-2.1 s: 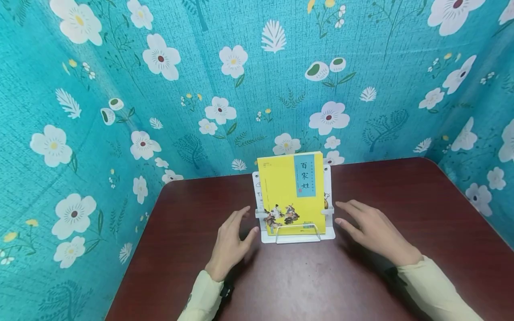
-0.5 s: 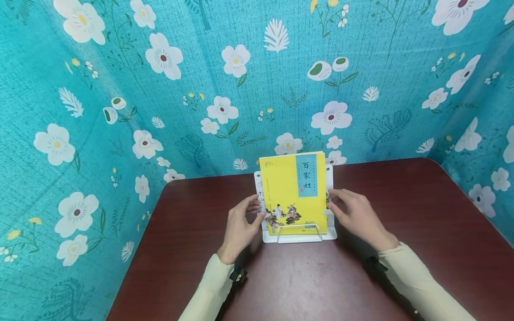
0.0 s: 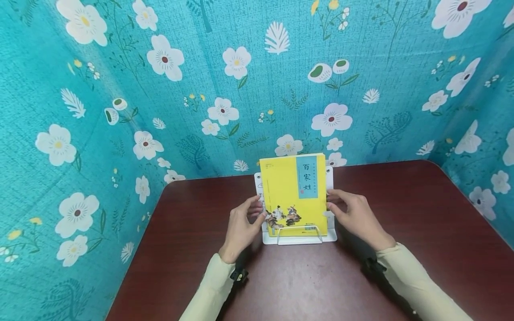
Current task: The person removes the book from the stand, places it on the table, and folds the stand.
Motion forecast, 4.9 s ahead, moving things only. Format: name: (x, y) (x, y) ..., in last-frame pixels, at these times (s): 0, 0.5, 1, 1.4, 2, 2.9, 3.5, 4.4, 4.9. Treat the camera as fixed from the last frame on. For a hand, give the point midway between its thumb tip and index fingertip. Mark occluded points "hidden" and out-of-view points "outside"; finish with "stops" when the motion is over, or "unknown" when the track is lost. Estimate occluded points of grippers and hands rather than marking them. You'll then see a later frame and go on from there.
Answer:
yellow book: (295, 195) (295, 196) (295, 196) (295, 196) (295, 195) (294, 185) (297, 179) (295, 173) (298, 173)
left hand: (268, 205) (270, 204) (270, 205) (270, 204) (270, 203) (269, 196) (270, 188) (267, 182) (268, 181)
right hand: (331, 199) (331, 198) (331, 200) (330, 200) (330, 199) (331, 189) (333, 184) (332, 178) (335, 178)

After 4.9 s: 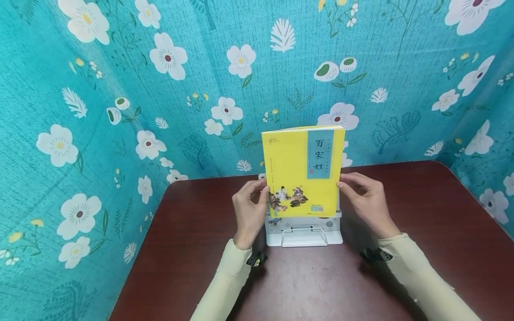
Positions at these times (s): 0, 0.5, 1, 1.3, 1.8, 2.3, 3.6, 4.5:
yellow book: (304, 174) (306, 176) (311, 180) (313, 183) (319, 185) (326, 187) (355, 196) (371, 197)
left hand: (273, 182) (276, 187) (280, 190) (283, 191) (288, 194) (294, 196) (322, 205) (339, 205)
right hand: (341, 179) (346, 181) (350, 183) (352, 183) (358, 185) (365, 188) (393, 194) (411, 196)

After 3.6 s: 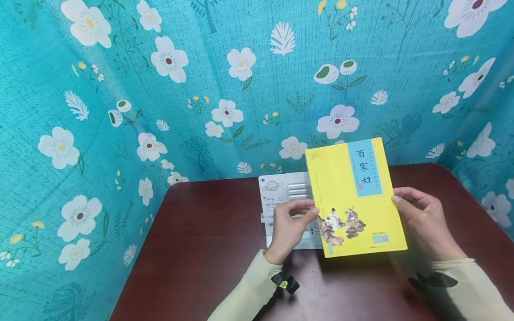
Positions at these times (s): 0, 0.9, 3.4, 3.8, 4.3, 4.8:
yellow book: (355, 198) (372, 200) (412, 216) (411, 218) (410, 222) (412, 223)
left hand: (322, 207) (339, 207) (383, 220) (383, 222) (384, 227) (386, 232)
right hand: (394, 196) (411, 198) unknown

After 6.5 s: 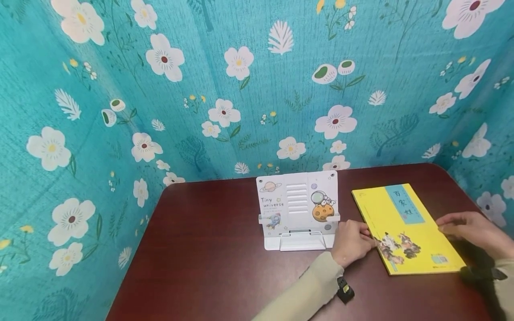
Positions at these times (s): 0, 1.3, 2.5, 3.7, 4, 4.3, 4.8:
left hand: (381, 239) (376, 222) (338, 207) (292, 205) (283, 205) (275, 206) (262, 202)
right hand: (445, 227) (436, 220) (390, 215) (364, 211) (359, 210) (356, 209) (352, 206)

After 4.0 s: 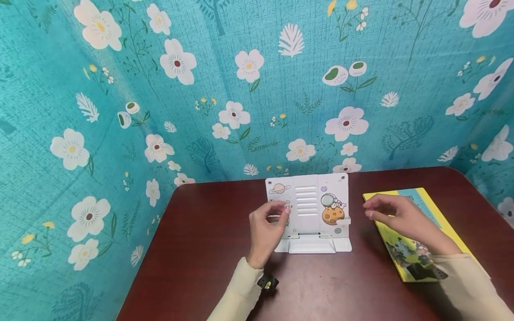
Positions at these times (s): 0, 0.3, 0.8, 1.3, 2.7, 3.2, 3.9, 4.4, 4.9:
left hand: (292, 207) (284, 208) (271, 204) (272, 206) (275, 209) (274, 210) (279, 218) (290, 228) (304, 240)
right hand: (370, 213) (366, 212) (363, 209) (359, 202) (351, 201) (351, 193) (340, 194) (334, 192) (325, 193)

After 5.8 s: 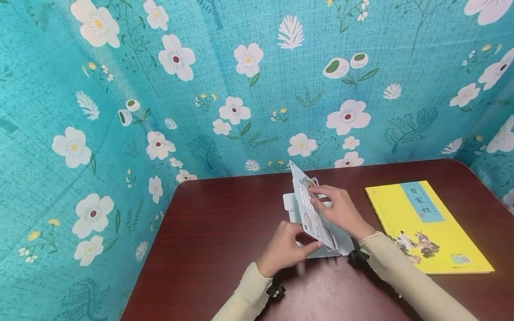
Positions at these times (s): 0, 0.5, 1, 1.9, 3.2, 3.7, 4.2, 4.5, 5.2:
left hand: (327, 239) (311, 233) (304, 221) (308, 222) (309, 221) (314, 224) (316, 226) (314, 227) (310, 231)
right hand: (315, 195) (317, 205) (318, 212) (323, 226) (322, 239) (329, 239) (337, 237) (345, 235) (347, 235)

